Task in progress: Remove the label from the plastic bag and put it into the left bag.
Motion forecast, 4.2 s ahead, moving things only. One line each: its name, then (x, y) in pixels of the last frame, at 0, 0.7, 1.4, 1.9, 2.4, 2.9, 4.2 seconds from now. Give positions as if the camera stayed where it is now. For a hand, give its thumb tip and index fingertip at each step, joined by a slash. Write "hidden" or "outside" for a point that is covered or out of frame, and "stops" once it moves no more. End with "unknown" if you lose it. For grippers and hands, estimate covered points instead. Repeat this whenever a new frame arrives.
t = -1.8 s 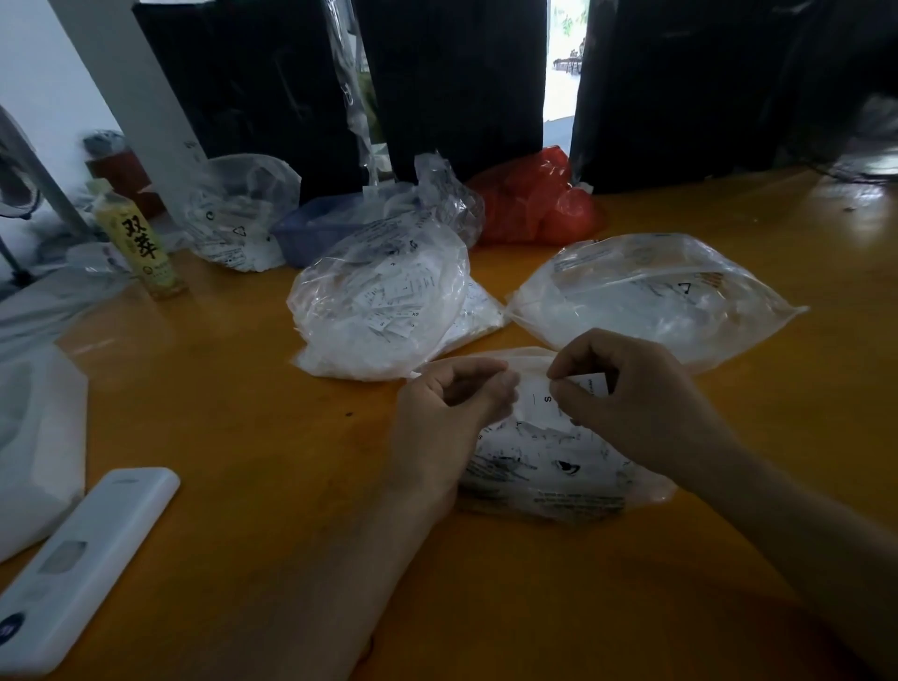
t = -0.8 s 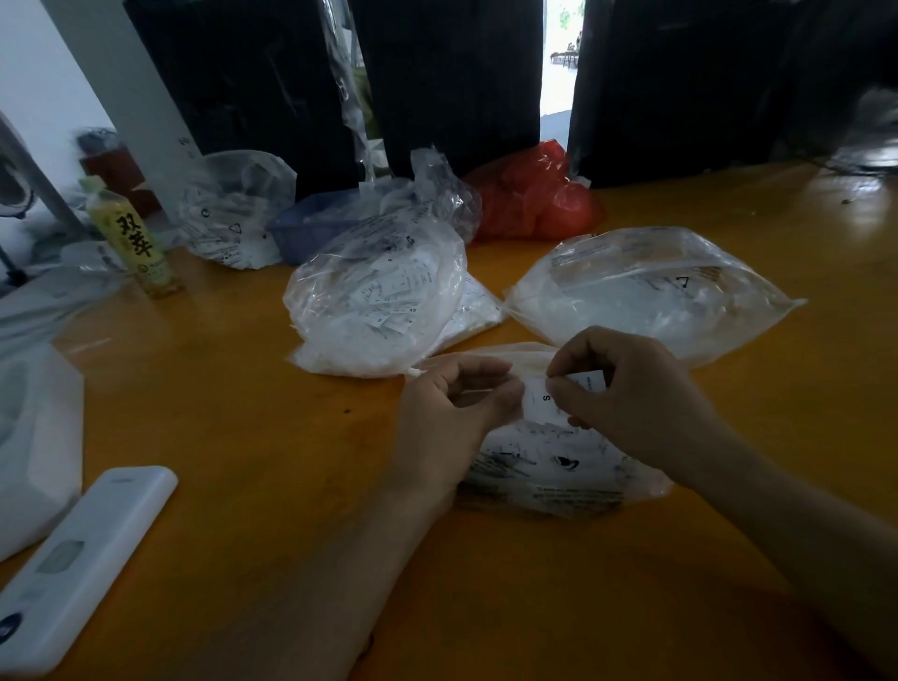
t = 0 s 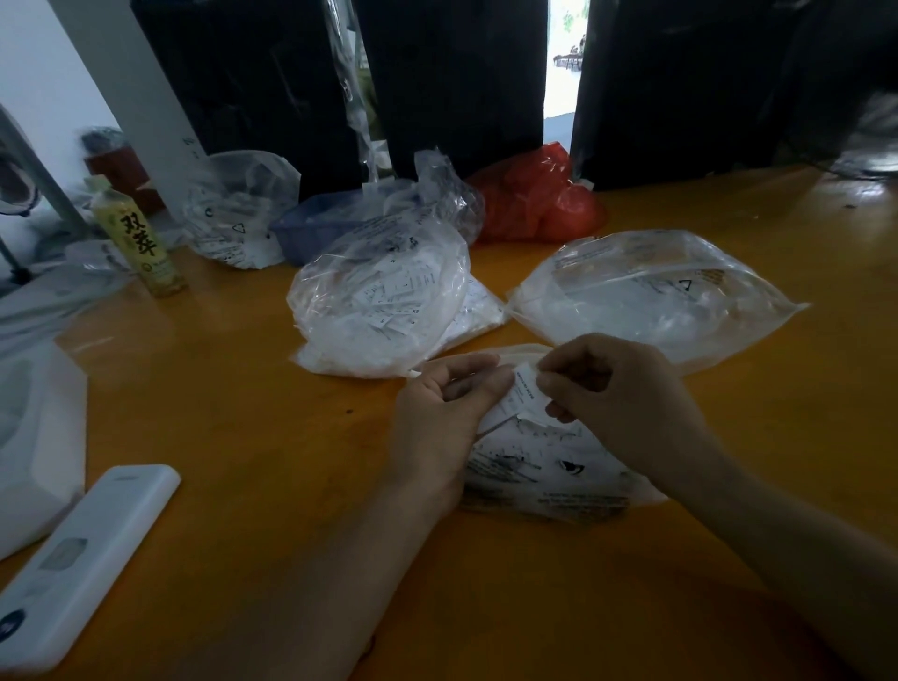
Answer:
white size label (S): (514, 397) (483, 311) hidden hidden hidden hidden hidden
small clear plastic pouch: hidden hidden hidden (536, 333) (528, 362) (535, 363) (501, 359)
left hand: (516, 373)/(500, 361) (456, 331)/(468, 305) (396, 291)/(426, 258) (525, 312)/(533, 333) (523, 358)/(524, 351) (542, 378)/(543, 355) (496, 369)/(495, 353)
right hand: (542, 375)/(540, 364) (604, 307)/(595, 299) (649, 314)/(645, 312) (571, 344)/(557, 337) (545, 354)/(537, 321) (550, 355)/(549, 366) (574, 356)/(578, 370)

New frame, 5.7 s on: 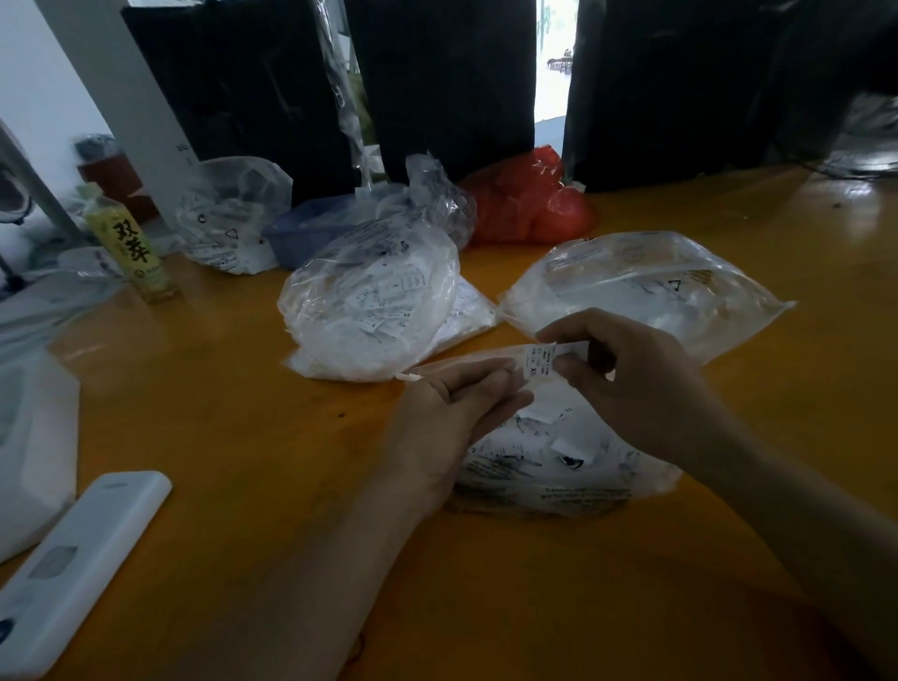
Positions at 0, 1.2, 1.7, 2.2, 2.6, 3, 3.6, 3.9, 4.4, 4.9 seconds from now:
white printed label: (551, 361) (471, 315) hidden hidden hidden hidden hidden hidden hidden hidden
white size label (XXL): hidden hidden hidden hidden hidden hidden hidden hidden (562, 366) (569, 346)
small clear plastic pouch: (508, 365) (471, 315) hidden hidden hidden hidden hidden hidden hidden hidden
small clear plastic pouch: hidden hidden hidden hidden (639, 322) (540, 377) (529, 378) (479, 354) (490, 365) (489, 360)
left hand: (508, 375)/(519, 362) (455, 332)/(458, 289) (400, 286)/(419, 281) (432, 303)/(452, 293) (471, 356)/(503, 352) (534, 375)/(532, 366) (512, 377)/(507, 365) (486, 366)/(484, 350) (491, 363)/(488, 356) (485, 372)/(484, 358)
right hand: (558, 355)/(542, 332) (599, 309)/(591, 293) (628, 339)/(632, 317) (661, 302)/(658, 310) (660, 284)/(649, 292) (551, 365)/(551, 372) (541, 358)/(546, 377) (530, 425)/(528, 396) (578, 332)/(576, 351) (580, 327)/(584, 334)

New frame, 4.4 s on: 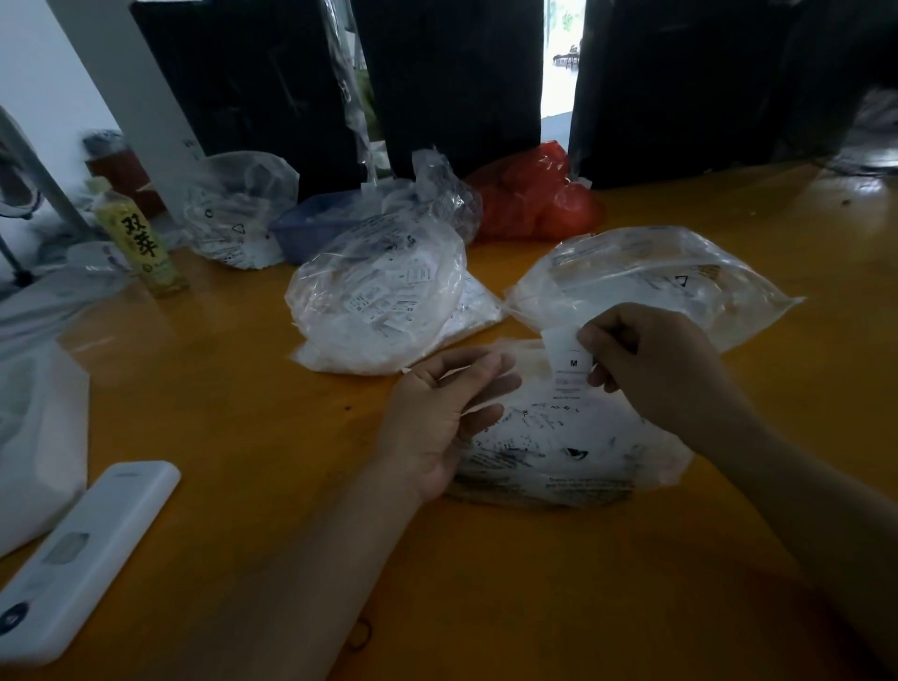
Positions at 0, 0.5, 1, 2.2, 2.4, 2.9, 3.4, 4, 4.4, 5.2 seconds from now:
white size label (XXL): (568, 359) (576, 339) (561, 334) (567, 353) (563, 361) (540, 371) (551, 338) (550, 334) (536, 375) (434, 263)
small clear plastic pouch: (497, 358) (496, 354) (506, 362) (520, 365) (520, 364) (511, 366) (507, 363) (513, 363) (524, 376) (434, 263)
left hand: (497, 356)/(495, 349) (491, 365)/(490, 352) (502, 364)/(509, 351) (526, 372)/(520, 358) (517, 366)/(521, 358) (512, 363)/(513, 355) (518, 365)/(517, 351) (522, 373)/(519, 356) (520, 374)/(521, 360) (417, 284)/(415, 248)
right hand: (584, 326)/(583, 345) (587, 321)/(590, 328) (579, 321)/(573, 313) (570, 339)/(555, 327) (560, 352)/(545, 340) (555, 346)/(563, 310) (573, 329)/(574, 292) (577, 321)/(586, 313) (550, 359)/(541, 342) (610, 297)/(603, 291)

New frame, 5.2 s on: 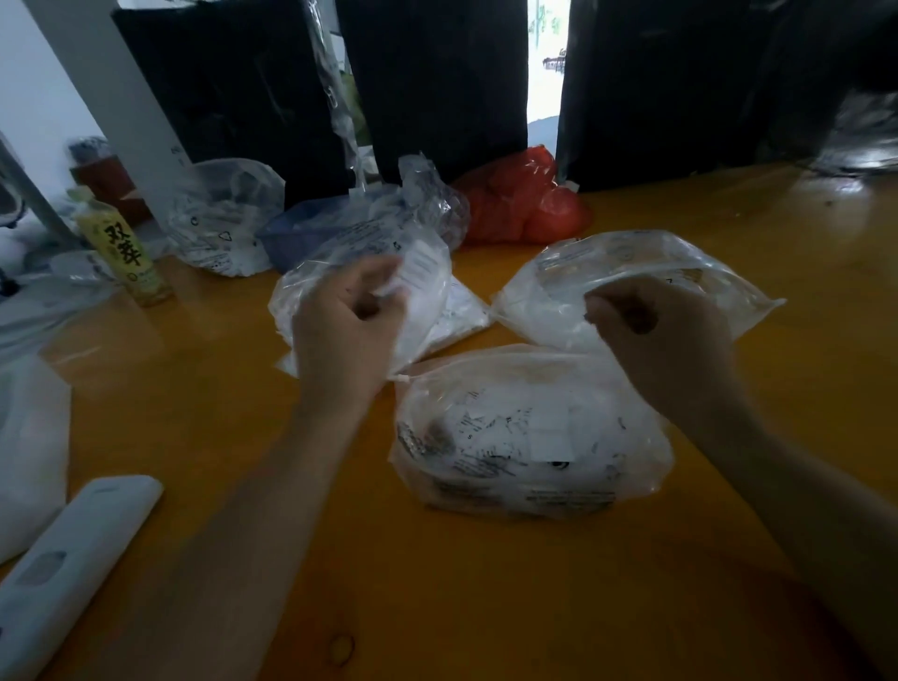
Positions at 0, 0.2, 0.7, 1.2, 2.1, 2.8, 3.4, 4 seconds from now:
white size label (XXL): (415, 271) (372, 275) hidden hidden hidden hidden hidden hidden
white printed label: hidden hidden hidden hidden hidden hidden (607, 316) (563, 345)
small clear plastic pouch: (415, 271) (372, 275) hidden hidden hidden hidden hidden hidden
small clear plastic pouch: hidden hidden hidden hidden (528, 365) (510, 369) (512, 359) (514, 359)
left hand: (400, 292)/(396, 256) (364, 281)/(361, 255) (393, 281)/(418, 266) (442, 303)/(469, 301) (521, 353)/(531, 350) (514, 364)/(507, 355) stops
right hand: (591, 302)/(585, 297) (626, 306)/(626, 294) (618, 328)/(621, 327) (617, 322)/(615, 320) (533, 361)/(533, 352) (554, 397)/(562, 382) (582, 317)/(589, 328) (565, 340)/(563, 330)

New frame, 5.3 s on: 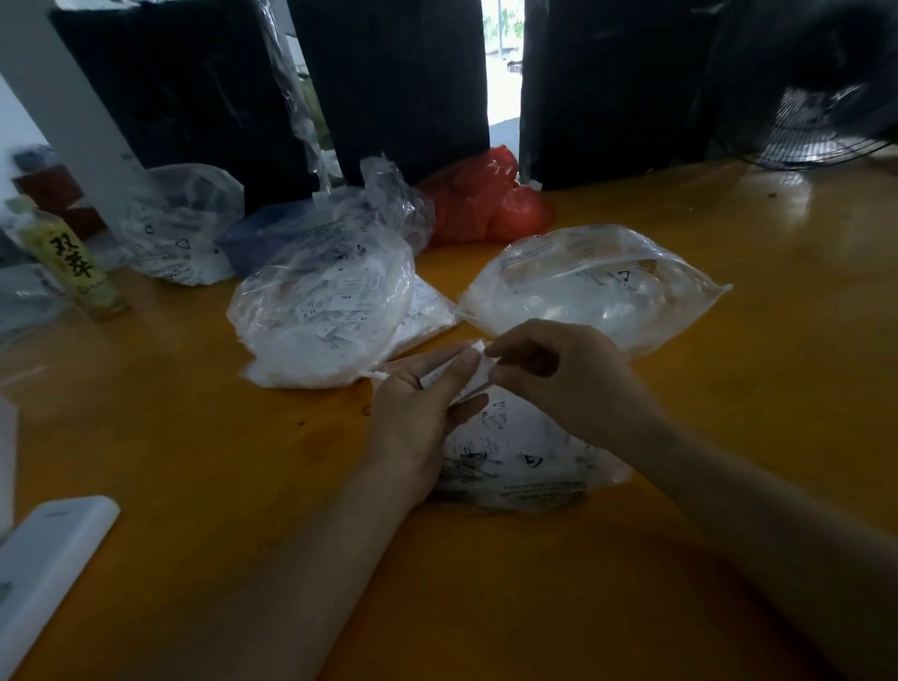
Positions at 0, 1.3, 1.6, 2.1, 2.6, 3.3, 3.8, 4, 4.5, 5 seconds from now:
white size label (M): hidden hidden hidden hidden hidden hidden (531, 334) (533, 340) (554, 310) (525, 338)
small clear plastic pouch: hidden hidden hidden (601, 297) (497, 354) (454, 355) (460, 350) (471, 354) (475, 352) (486, 358)
left hand: (474, 348)/(479, 340) (360, 295)/(361, 288) (362, 290)/(362, 281) (461, 341)/(489, 341) (487, 353)/(487, 348) (457, 344)/(456, 347) (468, 355)/(470, 348) (472, 366)/(469, 350) (470, 358)/(483, 344) (486, 356)/(490, 342)
right hand: (493, 370)/(488, 350) (608, 307)/(595, 314) (599, 329)/(590, 309) (615, 278)/(610, 271) (511, 365)/(510, 334) (499, 387)/(508, 365) (553, 306)/(543, 325) (554, 310)/(544, 315) (554, 303)/(535, 289) (535, 325)/(515, 311)

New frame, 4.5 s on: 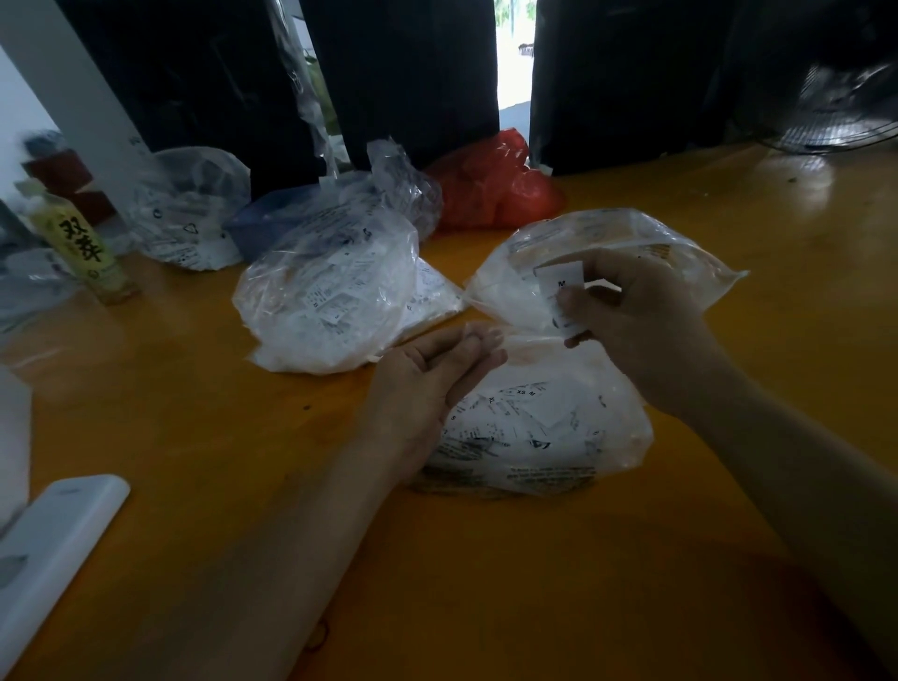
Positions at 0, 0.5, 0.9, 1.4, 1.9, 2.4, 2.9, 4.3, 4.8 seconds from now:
white size label (M): (563, 295) (533, 323) (517, 349) (515, 342) (503, 345) (487, 350) (328, 263) hidden hidden
small clear plastic pouch: (481, 337) (492, 343) (501, 356) (504, 353) (496, 351) (487, 350) (328, 263) hidden hidden
small clear plastic pouch: hidden hidden hidden hidden hidden hidden hidden (606, 292) (488, 330)
left hand: (475, 343)/(489, 329) (492, 341)/(496, 327) (498, 352)/(503, 335) (502, 348)/(511, 350) (485, 325)/(492, 330) (486, 323)/(498, 317) (317, 270)/(322, 248) (425, 314)/(453, 322) (495, 345)/(493, 333)
right hand: (562, 288)/(543, 272) (542, 310)/(522, 296) (533, 333)/(509, 332) (529, 324)/(514, 304) (513, 331)/(524, 299) (493, 359)/(496, 339) (604, 276)/(593, 271) (615, 266)/(612, 272) (522, 334)/(512, 313)

